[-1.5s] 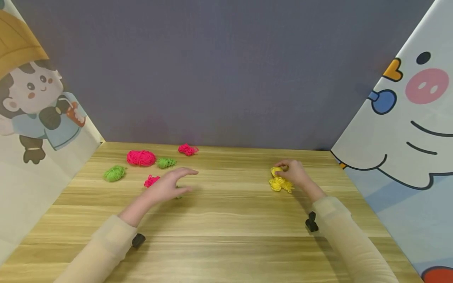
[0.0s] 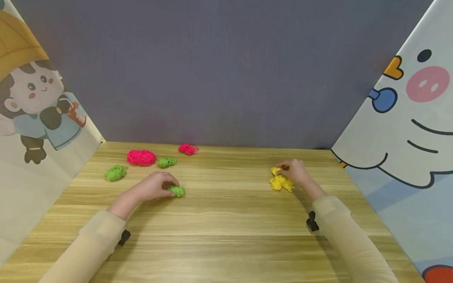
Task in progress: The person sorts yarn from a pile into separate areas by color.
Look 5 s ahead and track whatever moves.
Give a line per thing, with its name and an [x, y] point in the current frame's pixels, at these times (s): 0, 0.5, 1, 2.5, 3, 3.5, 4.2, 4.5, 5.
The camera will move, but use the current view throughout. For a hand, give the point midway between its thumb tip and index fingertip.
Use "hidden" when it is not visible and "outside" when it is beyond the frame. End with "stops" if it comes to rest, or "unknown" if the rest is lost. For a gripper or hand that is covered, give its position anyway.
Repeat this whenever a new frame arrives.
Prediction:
small green yarn bundle: [176, 191] [176, 191] [180, 191] [209, 186] [225, 186] [237, 190] [251, 200] [256, 201] [261, 200]
left hand: [177, 192] [177, 193] [181, 192] [211, 188] [227, 189] [240, 193] [254, 201] [258, 203] [264, 202]

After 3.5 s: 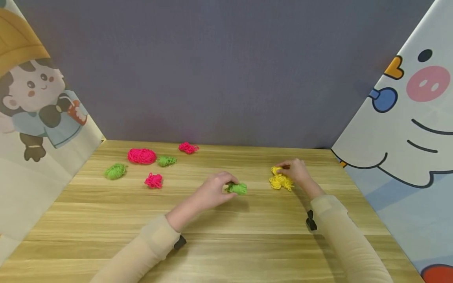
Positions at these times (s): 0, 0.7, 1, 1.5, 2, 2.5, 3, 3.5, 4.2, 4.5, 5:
small green yarn bundle: [237, 189] [250, 199] [255, 200] [261, 198] [262, 201] stops
left hand: [239, 192] [254, 200] [258, 201] [264, 201] [266, 203] [266, 204] [267, 204] [266, 203] [258, 195] [251, 189] [236, 177]
right hand: [280, 170] [280, 170] [279, 170] [279, 170] [279, 170] [279, 170] [279, 170] [280, 169] [284, 161] stops

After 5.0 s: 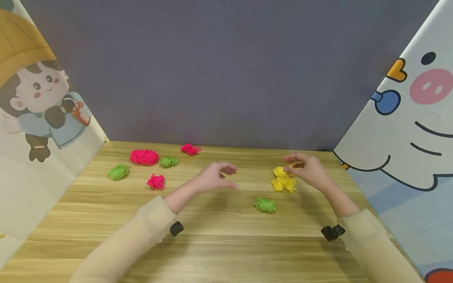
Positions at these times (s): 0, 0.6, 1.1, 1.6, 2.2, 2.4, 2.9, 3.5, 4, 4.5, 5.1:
left hand: [240, 179] [217, 167] [198, 158] [180, 154] [169, 155] [168, 157] [170, 159] [172, 162] stops
right hand: [286, 165] [282, 174] [280, 181] [277, 190] [271, 197] [270, 199] [268, 204] [267, 206] stops

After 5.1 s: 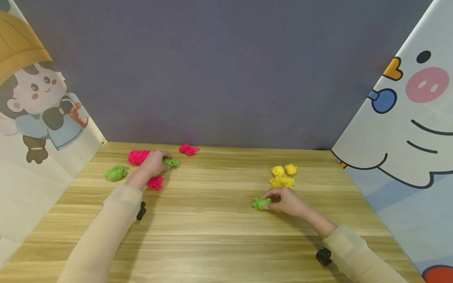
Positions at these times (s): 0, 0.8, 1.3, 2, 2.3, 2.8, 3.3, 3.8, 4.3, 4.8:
green yarn bundle with loose loops: [171, 162] [176, 158] [185, 157] [202, 161] [213, 172] [228, 188] [238, 196] [244, 207] [250, 213] [255, 214]
left hand: [171, 163] [178, 159] [188, 158] [205, 163] [215, 175] [230, 192] [238, 201] [246, 211] [250, 217] [256, 219]

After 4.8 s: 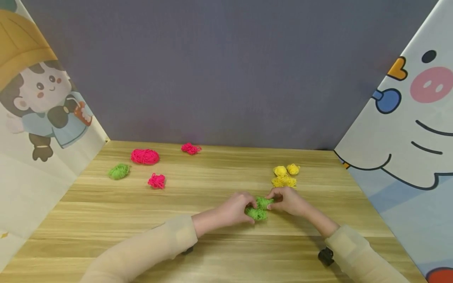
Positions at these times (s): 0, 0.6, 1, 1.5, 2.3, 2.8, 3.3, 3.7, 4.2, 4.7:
left hand: [258, 219] [261, 220] [260, 220] [256, 214] [229, 198] [205, 184] [177, 172] [160, 167] [140, 165] [127, 164]
right hand: [270, 206] [270, 206] [269, 205] [270, 201] [267, 204] [263, 208] [259, 214] [257, 216] stops

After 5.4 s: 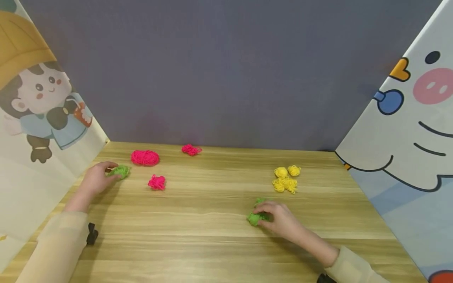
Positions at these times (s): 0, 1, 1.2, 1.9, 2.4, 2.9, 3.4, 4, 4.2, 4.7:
plump green yarn ball: [120, 172] [121, 172] [122, 173] [124, 168] [133, 165] [146, 161] [158, 160] [173, 162] [180, 164] [196, 171]
left hand: [118, 171] [119, 173] [120, 173] [122, 168] [131, 164] [143, 161] [154, 159] [171, 162] [177, 163] [196, 172]

